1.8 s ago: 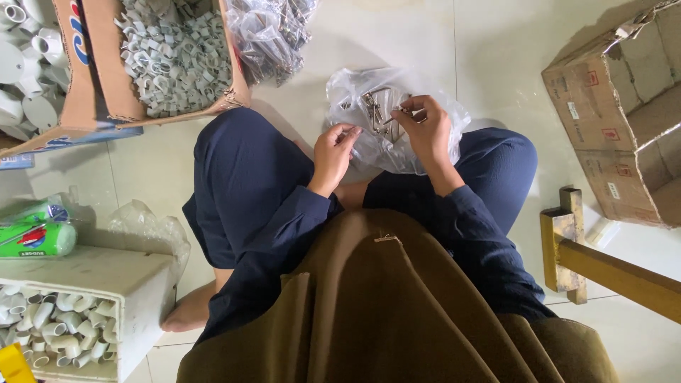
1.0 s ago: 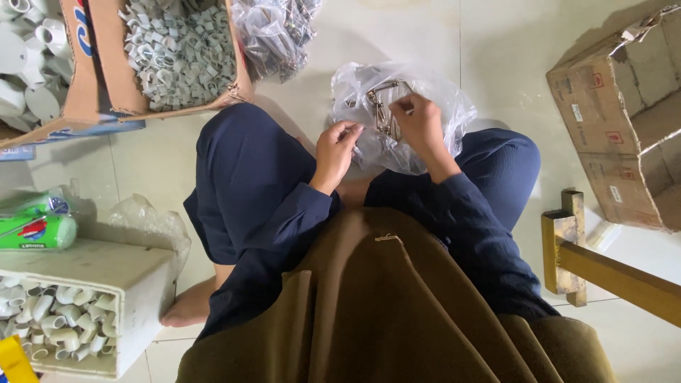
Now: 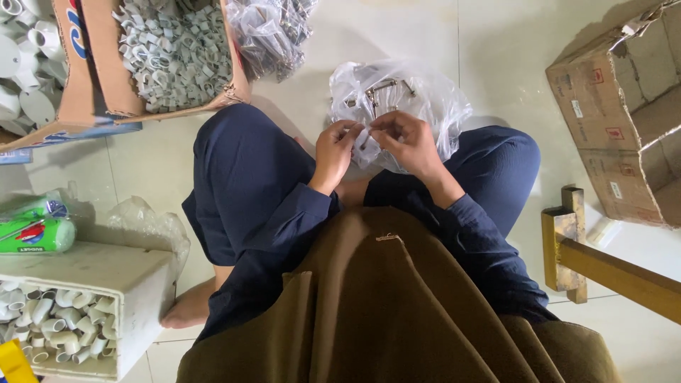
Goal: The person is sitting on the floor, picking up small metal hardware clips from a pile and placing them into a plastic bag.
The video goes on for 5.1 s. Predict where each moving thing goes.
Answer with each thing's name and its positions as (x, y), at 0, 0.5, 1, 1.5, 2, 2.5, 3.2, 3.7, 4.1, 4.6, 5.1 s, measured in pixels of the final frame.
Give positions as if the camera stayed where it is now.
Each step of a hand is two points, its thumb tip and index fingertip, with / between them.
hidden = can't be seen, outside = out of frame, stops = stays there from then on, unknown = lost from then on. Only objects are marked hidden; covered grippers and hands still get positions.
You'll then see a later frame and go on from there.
thin metal pin: hidden hidden hidden hidden (394, 108) (365, 139) hidden hidden hidden hidden hidden
thin metal pin: hidden hidden hidden hidden hidden hidden hidden hidden (390, 110) (353, 144) hidden
left hand: (359, 124)/(359, 126) (361, 127)/(361, 128) (361, 128)/(360, 129) (362, 131)/(360, 130) (360, 130)/(357, 127) (358, 126)/(357, 128) (363, 134)/(367, 126) (361, 151)/(364, 134) (359, 137)/(350, 133) (354, 124)/(354, 128) (356, 128)/(355, 129)
right hand: (373, 136)/(373, 123) (381, 141)/(384, 131) (391, 126)/(394, 116) (379, 120)/(381, 111) (387, 113)/(393, 97) (372, 145)/(369, 135) (383, 123)/(381, 118) (382, 125)/(393, 119) (389, 112)/(391, 108) (368, 128)/(372, 119) (386, 134)/(388, 130)

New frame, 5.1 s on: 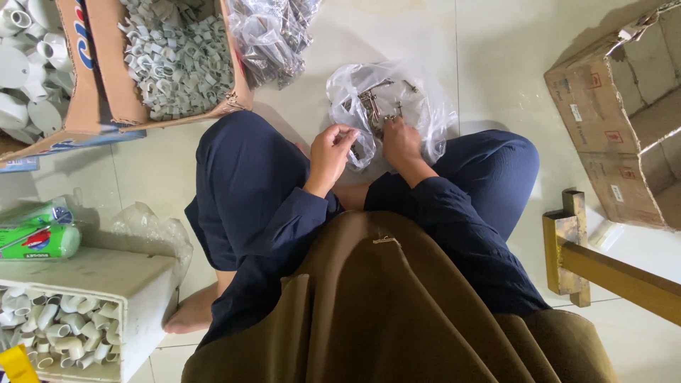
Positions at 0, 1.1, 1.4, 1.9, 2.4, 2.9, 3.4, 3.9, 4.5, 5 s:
thin metal pin: hidden hidden hidden (389, 123) (360, 143) (356, 151) hidden hidden hidden hidden
thin metal pin: hidden hidden hidden hidden hidden hidden (387, 114) (356, 150) hidden hidden
right hand: (386, 138)/(389, 134) (389, 121)/(386, 119) (386, 134)/(396, 126) (385, 121)/(387, 115) (369, 146)/(362, 138) (386, 123)/(388, 120) (390, 119)/(394, 116) (366, 147)/(365, 139) (391, 133)/(403, 127) (392, 118)/(396, 114)

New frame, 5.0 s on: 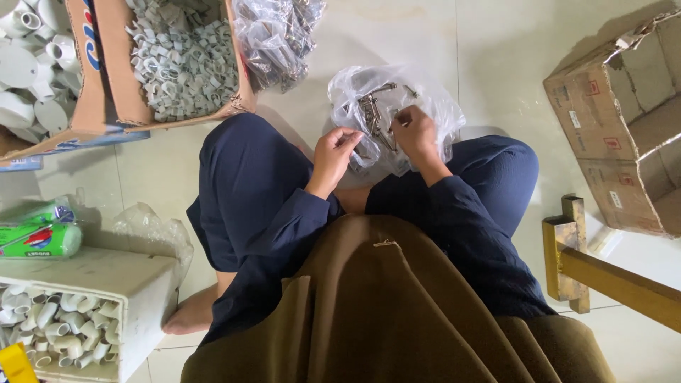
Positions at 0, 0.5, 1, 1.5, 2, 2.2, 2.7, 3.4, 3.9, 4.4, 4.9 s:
thin metal pin: (397, 126) (359, 154) hidden hidden hidden hidden hidden hidden hidden hidden hidden
thin metal pin: hidden hidden hidden (390, 119) (368, 138) (365, 142) hidden hidden hidden hidden hidden
thin metal pin: hidden hidden hidden hidden hidden hidden hidden hidden (387, 119) (405, 117) (371, 153)
left hand: (360, 133)/(361, 135) (357, 130)/(360, 132) (360, 132)/(359, 134) (360, 133)/(360, 133) (359, 133)/(361, 132) (356, 131)/(357, 131) (360, 149)/(365, 142) (362, 162)/(369, 148) (365, 158)/(364, 152) (364, 139)/(363, 138) (362, 132)/(363, 133)
right hand: (395, 122)/(398, 118) (370, 137)/(372, 131) (391, 134)/(403, 134) (391, 130)/(396, 125) (380, 143)/(376, 139) (376, 145)/(377, 142) (367, 169)/(361, 159) (356, 118)/(352, 108) (394, 121)/(395, 123) (419, 112)/(419, 111) (384, 147)/(382, 144)

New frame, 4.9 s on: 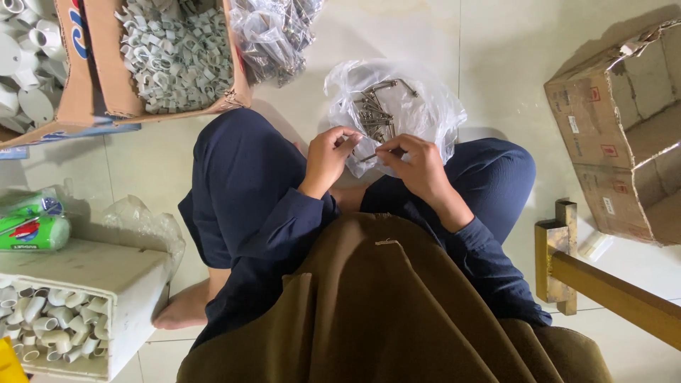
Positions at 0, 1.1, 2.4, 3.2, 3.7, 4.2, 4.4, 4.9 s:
thin metal pin: hidden hidden hidden (402, 114) (355, 150) hidden hidden hidden
right hand: (382, 152)/(380, 149) (388, 124)/(392, 120) (399, 120)/(395, 112) (396, 113)/(397, 109) (381, 133)/(383, 128) (382, 130)/(391, 121) (382, 124)/(389, 118) (401, 135)/(402, 131)

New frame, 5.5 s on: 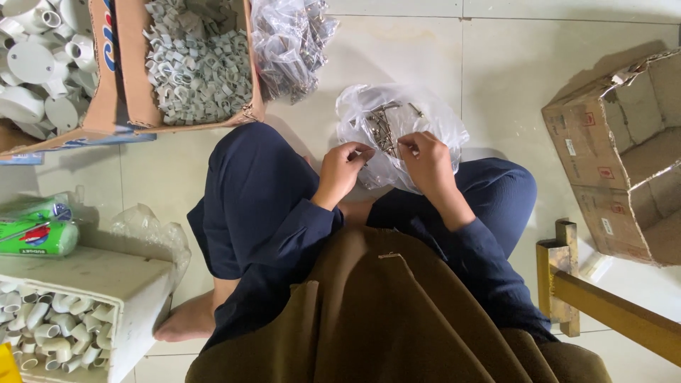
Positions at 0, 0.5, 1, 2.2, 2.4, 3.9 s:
right hand: (402, 147)/(399, 141) (389, 152)/(390, 140) (388, 138)/(393, 140) (389, 160)/(396, 150) (389, 154)/(397, 146) (389, 159)/(397, 148)

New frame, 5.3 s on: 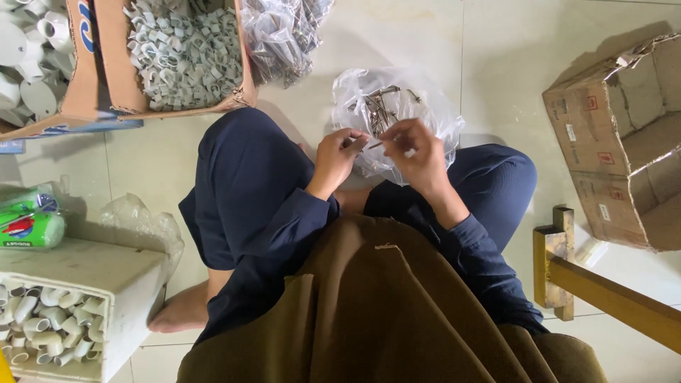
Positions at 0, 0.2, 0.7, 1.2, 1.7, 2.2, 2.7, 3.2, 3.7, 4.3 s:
thin metal pin: hidden hidden hidden hidden hidden hidden (409, 107) (375, 151) (370, 152) hidden
left hand: (366, 137)/(368, 136) (367, 136)/(366, 135) (366, 157)/(376, 146) (363, 167)/(351, 134) (362, 166)/(349, 133) (361, 165)/(350, 130) (362, 157)/(361, 139) (363, 143)/(361, 143) (367, 140)/(364, 141) (366, 146)/(365, 143)
right hand: (383, 143)/(389, 130) (389, 142)/(390, 136) (380, 137)/(381, 127) (363, 142)/(360, 127) (365, 131)/(364, 117) (386, 118)/(383, 112) (407, 111)/(403, 104) (383, 152)/(374, 149) (382, 150)/(375, 151) (377, 102)/(384, 87)

